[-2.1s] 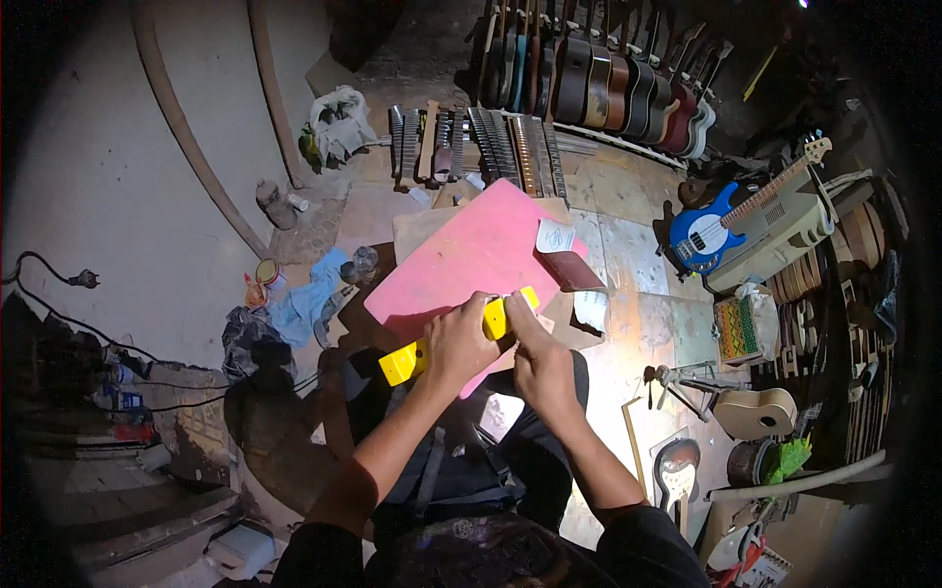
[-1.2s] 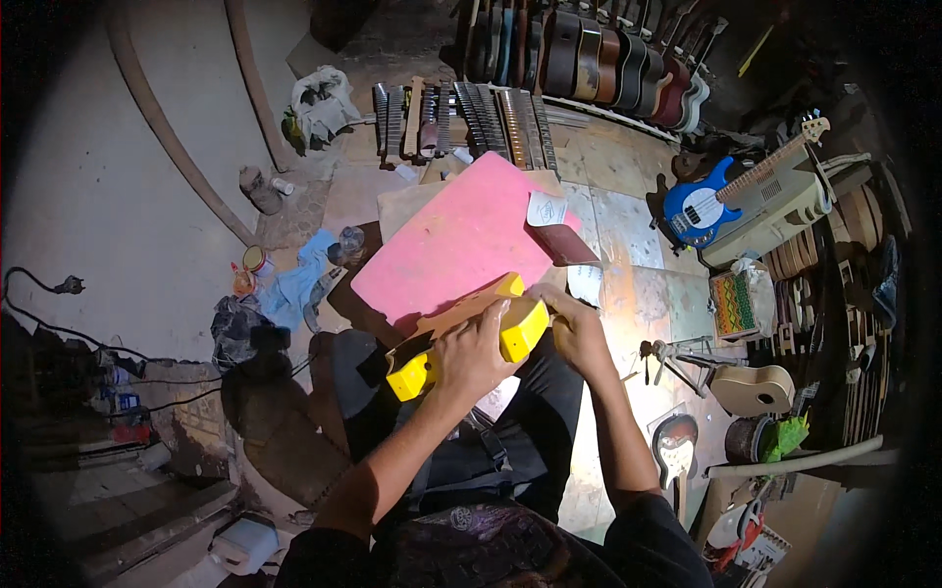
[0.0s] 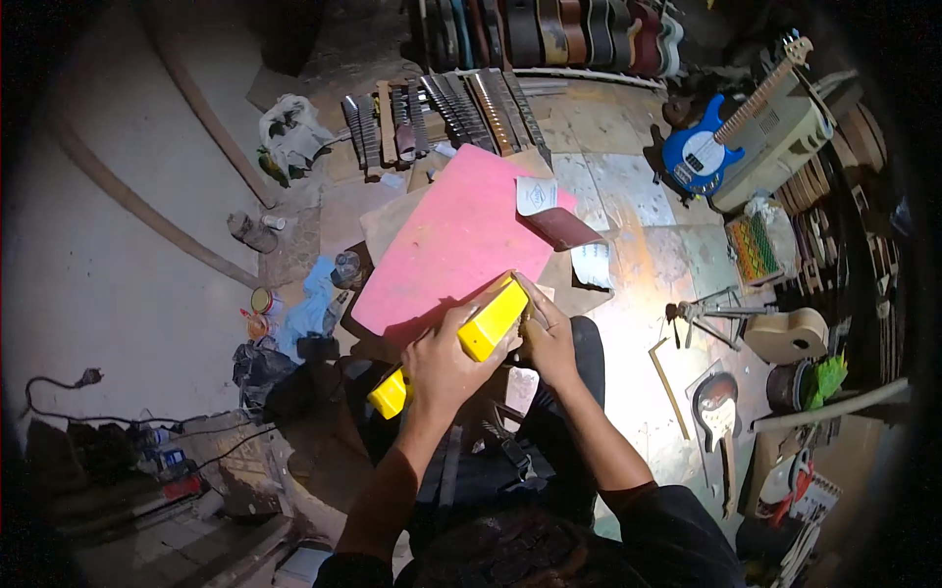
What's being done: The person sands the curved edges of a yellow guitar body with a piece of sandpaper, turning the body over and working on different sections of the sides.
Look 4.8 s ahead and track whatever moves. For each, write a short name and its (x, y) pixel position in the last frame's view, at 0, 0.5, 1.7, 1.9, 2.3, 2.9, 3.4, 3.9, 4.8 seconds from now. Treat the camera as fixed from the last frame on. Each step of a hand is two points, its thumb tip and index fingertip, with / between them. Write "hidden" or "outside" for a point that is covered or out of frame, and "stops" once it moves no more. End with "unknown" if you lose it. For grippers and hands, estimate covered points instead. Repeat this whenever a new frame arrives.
yellow guitar body: (459, 335) (459, 303) (485, 287) (479, 284) (446, 302) (458, 308) (470, 306) (447, 314) (413, 339)
small worn whitish sandpaper piece: (517, 279) (501, 279) (619, 262) (609, 262) (580, 285) (578, 287) (590, 294) (584, 298) (497, 399)
left hand: (505, 338)/(471, 306) (474, 317)/(447, 281) (411, 322)/(379, 289) (414, 311)/(354, 280) (515, 328)/(486, 278) (399, 322)/(356, 304) (382, 317)/(351, 305) (510, 349)/(504, 299) (466, 345)/(451, 327)
right hand: (526, 328)/(515, 283) (513, 309)/(504, 278) (598, 245)/(582, 249) (586, 243)/(569, 249) (560, 263)/(546, 276) (566, 268)/(557, 281) (570, 275)/(559, 282) (554, 283)/(544, 293) (464, 369)/(462, 339)

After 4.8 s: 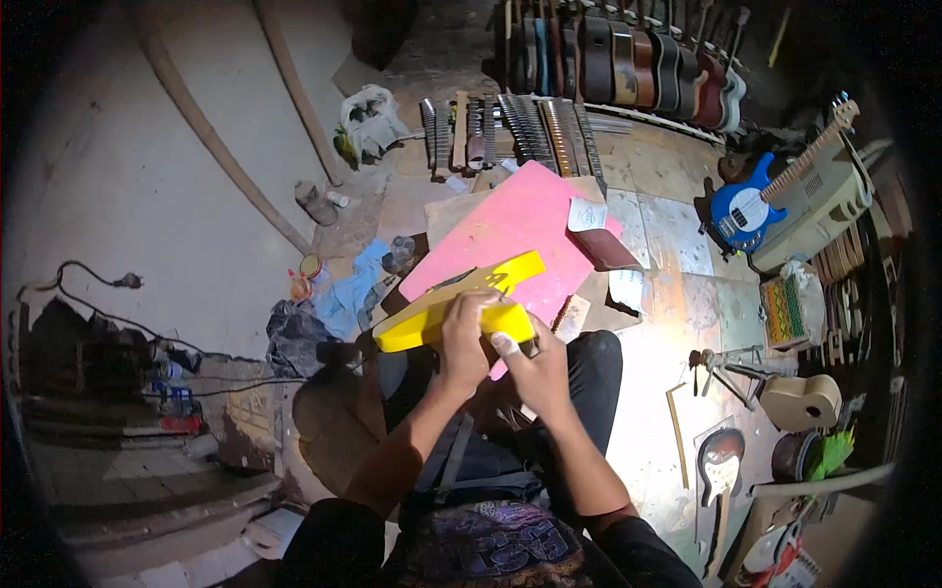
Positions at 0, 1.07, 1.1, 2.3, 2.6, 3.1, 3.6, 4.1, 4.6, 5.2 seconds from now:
yellow guitar body: (459, 301) (500, 269) (496, 270) (494, 277) (479, 277) (450, 334) (454, 347) stops
small worn whitish sandpaper piece: (527, 345) (539, 320) (534, 318) (527, 328) stops
long curled maroon sandpaper strip with white backing: (605, 250) (605, 250) (605, 250) (604, 252) (597, 261) (616, 281) (616, 329) (561, 361) (562, 343) (624, 329)
left hand: (504, 319)/(495, 299) (455, 265)/(426, 242) (459, 265)/(427, 239) (462, 288)/(410, 258) (427, 258)/(412, 248) (364, 366)/(356, 346) (353, 382)/(340, 369) (570, 355)/(568, 331) (582, 358)/(578, 353) (618, 343)/(615, 336)
right hand: (499, 334)/(502, 311) (542, 319)/(541, 316) (542, 317)/(540, 315) (615, 309)/(625, 298) (620, 314)/(624, 311) (649, 315)/(645, 313) (665, 311)/(649, 306) (600, 334)/(595, 332) (591, 341)/(591, 350) (709, 340)/(695, 346)

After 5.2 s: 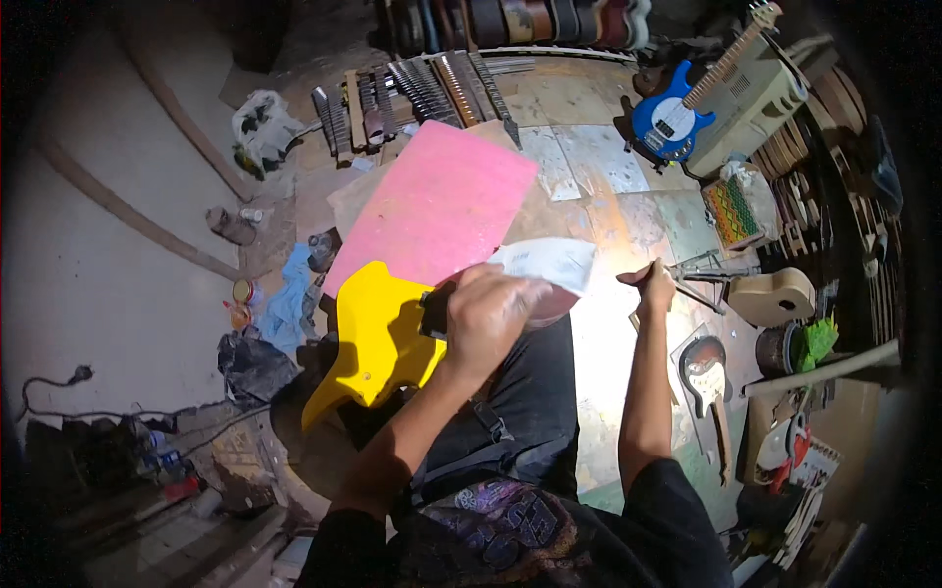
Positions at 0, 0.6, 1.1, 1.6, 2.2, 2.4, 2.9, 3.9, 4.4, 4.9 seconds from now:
yellow guitar body: (380, 335) (380, 335) (383, 341) (371, 307) (395, 243) (399, 237) (389, 255) (423, 275) (428, 280) (431, 280)
long curled maroon sandpaper strip with white backing: (545, 275) (604, 269) hidden hidden hidden hidden hidden hidden hidden hidden
small folded maroon and white sandpaper piece: hidden hidden (607, 319) (603, 332) (590, 333) (594, 334) (560, 311) (393, 320) (394, 320) (390, 310)
left hand: (540, 294)/(534, 287) (361, 339)/(353, 322) (331, 408)/(307, 394) (312, 287)/(289, 286) (340, 185)/(328, 183) (356, 191)/(342, 191) (295, 191)/(304, 196) (336, 314)/(342, 279) (347, 332)/(337, 275) (355, 339)/(340, 278)
right hand: (652, 256)/(638, 265) (678, 269)/(667, 271) (613, 291)/(609, 303) (611, 306)/(604, 305) (602, 308)/(599, 308) (595, 316)/(592, 307) (560, 312)/(554, 296) (411, 351)/(380, 308) (419, 347)/(389, 311) (418, 340)/(384, 300)

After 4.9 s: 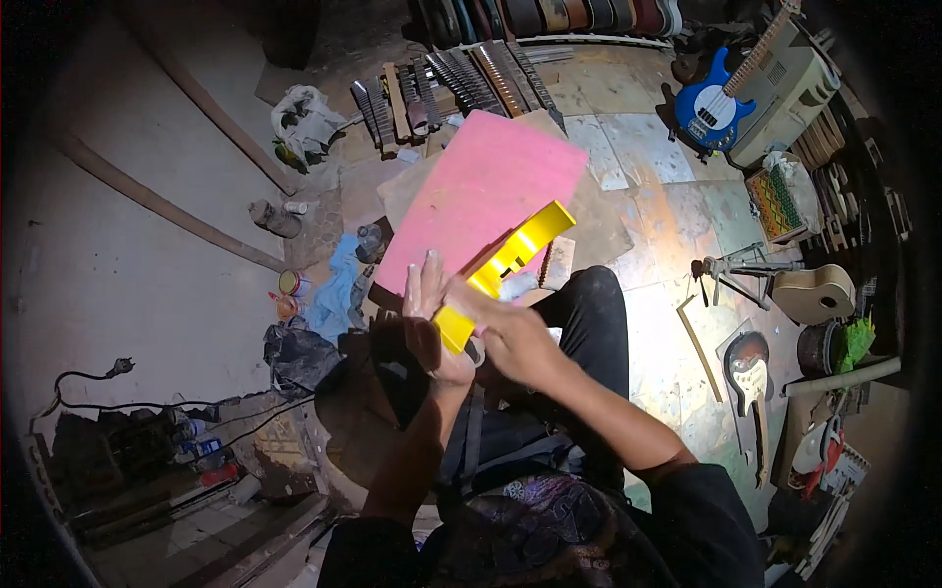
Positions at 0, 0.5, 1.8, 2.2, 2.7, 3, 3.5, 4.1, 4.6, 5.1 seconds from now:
small folded maroon and white sandpaper piece: (459, 297) (461, 303) (472, 294) (465, 290) (493, 300) (473, 323) (481, 327) (476, 295) (478, 302) (481, 302)
left hand: (425, 326)/(408, 264) (452, 318)/(442, 268) (400, 303)/(437, 263) (417, 301)/(446, 294) (418, 293)/(425, 279) (440, 329)/(438, 307) (439, 325)/(436, 306) (445, 323)/(440, 308) (454, 324)/(450, 313) (453, 316)/(448, 309)
right hand: (487, 328)/(453, 287) (491, 332)/(455, 289) (500, 321)/(470, 282) (492, 312)/(466, 279) (522, 331)/(497, 296) (498, 345)/(468, 314) (509, 344)/(481, 310) (486, 337)/(477, 286) (500, 325)/(475, 288) (506, 323)/(478, 286)

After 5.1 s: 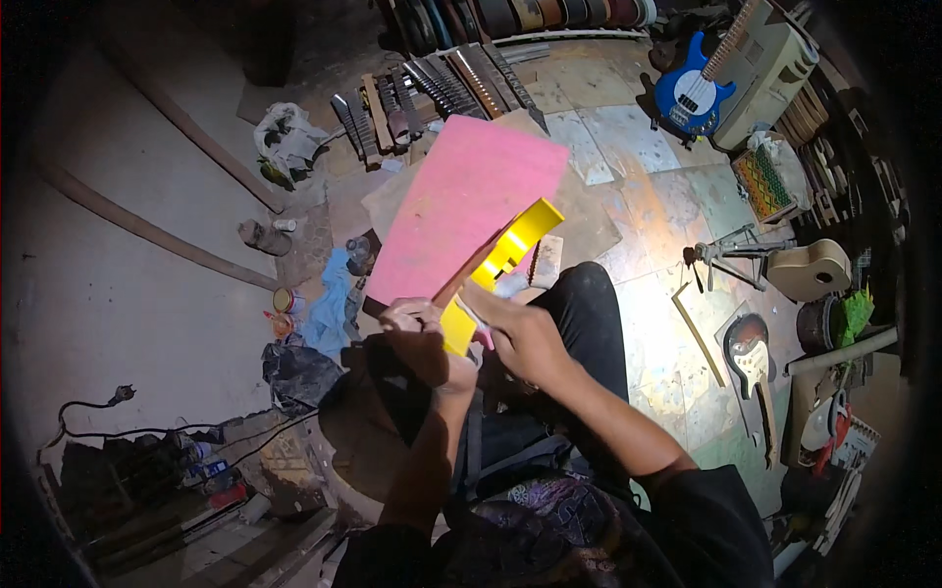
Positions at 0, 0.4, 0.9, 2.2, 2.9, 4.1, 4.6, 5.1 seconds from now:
small folded maroon and white sandpaper piece: (471, 307) (472, 309) (472, 305) (495, 328) (483, 370) (482, 343) (489, 324) (491, 323)
left hand: (442, 323)/(437, 316) (456, 322)/(435, 312) (472, 324)/(447, 315) (469, 341)/(449, 327) (471, 347)/(453, 334) (471, 350)/(453, 340) stops
right hand: (497, 326)/(466, 291) (501, 335)/(472, 299) (500, 330)/(471, 292) (521, 347)/(491, 311) (512, 382)/(476, 347) (513, 370)/(481, 344) (519, 359)/(487, 327) (517, 352)/(484, 323)

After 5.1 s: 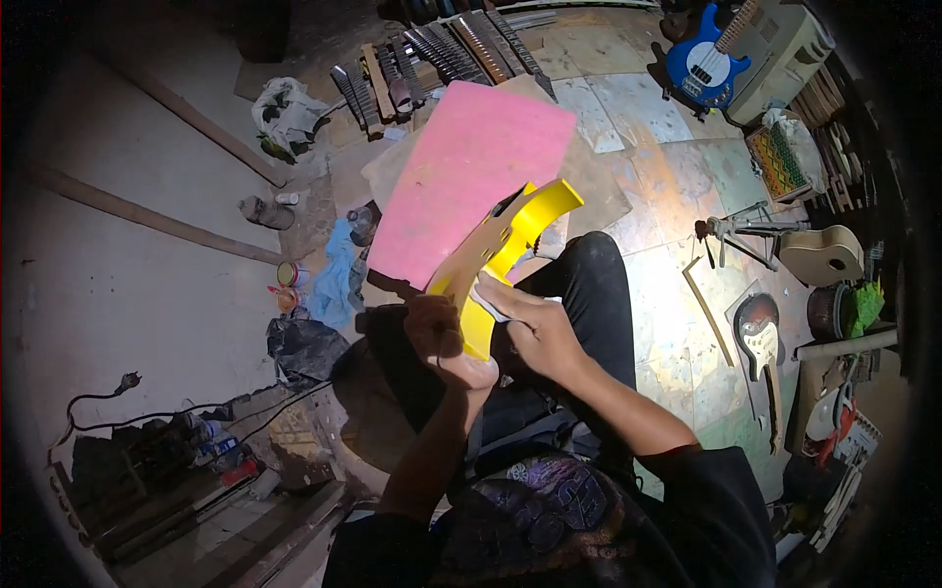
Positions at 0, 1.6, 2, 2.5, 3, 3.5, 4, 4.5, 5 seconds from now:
yellow guitar body: (497, 259) (494, 253) (487, 251) (489, 249) (495, 248) (498, 249) (494, 251) (484, 245) (490, 242)
small folded maroon and white sandpaper piece: (487, 298) (470, 294) (475, 318) (473, 287) (473, 277) (479, 284) (486, 299) (450, 324) (446, 302)
left hand: (468, 330)/(451, 321) (465, 323)/(450, 318) (457, 318)/(443, 316) (456, 312)/(441, 310) (465, 316)/(450, 313) (470, 317)/(454, 314) (469, 317)/(452, 315) (463, 316)/(447, 312) (459, 310)/(443, 307)
right hand: (515, 328)/(479, 298) (503, 344)/(464, 306) (507, 332)/(469, 298) (510, 313)/(474, 278) (510, 305)/(472, 270) (506, 301)/(474, 270) (510, 312)/(480, 281) (489, 346)/(441, 310) (487, 330)/(442, 293)

